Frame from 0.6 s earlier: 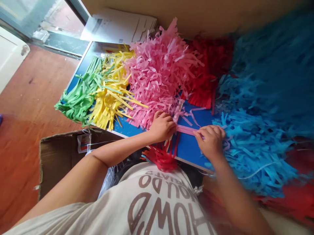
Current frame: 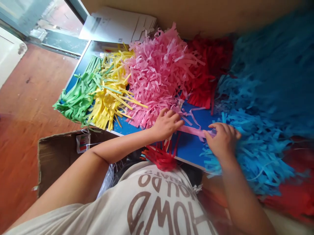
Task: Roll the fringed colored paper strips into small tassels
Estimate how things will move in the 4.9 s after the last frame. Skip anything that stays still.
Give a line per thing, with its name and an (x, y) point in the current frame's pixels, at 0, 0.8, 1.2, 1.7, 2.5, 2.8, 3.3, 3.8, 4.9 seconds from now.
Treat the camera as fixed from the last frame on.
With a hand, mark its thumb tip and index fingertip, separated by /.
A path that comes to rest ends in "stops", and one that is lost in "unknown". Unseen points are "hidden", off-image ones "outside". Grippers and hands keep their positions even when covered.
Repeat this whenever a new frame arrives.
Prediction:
pink fringed paper strip: (191, 131) (186, 128) (187, 130) (187, 129) (187, 130) (187, 130) (187, 130) (187, 127) (176, 162)
left hand: (179, 124)/(178, 124) (179, 127)/(176, 127) (177, 127)/(174, 126) (177, 124)/(176, 124) (181, 128)/(182, 129) (177, 128)/(176, 128) (178, 126)/(174, 125) (183, 131)/(184, 130) (195, 159)/(193, 155)
right hand: (203, 129)/(206, 130) (192, 130)/(191, 133) (197, 131)/(198, 134) (197, 128)/(201, 133) (192, 130)/(189, 131) (197, 132)/(197, 135) (199, 131)/(199, 133) (191, 129)/(190, 130) (197, 152)/(198, 144)

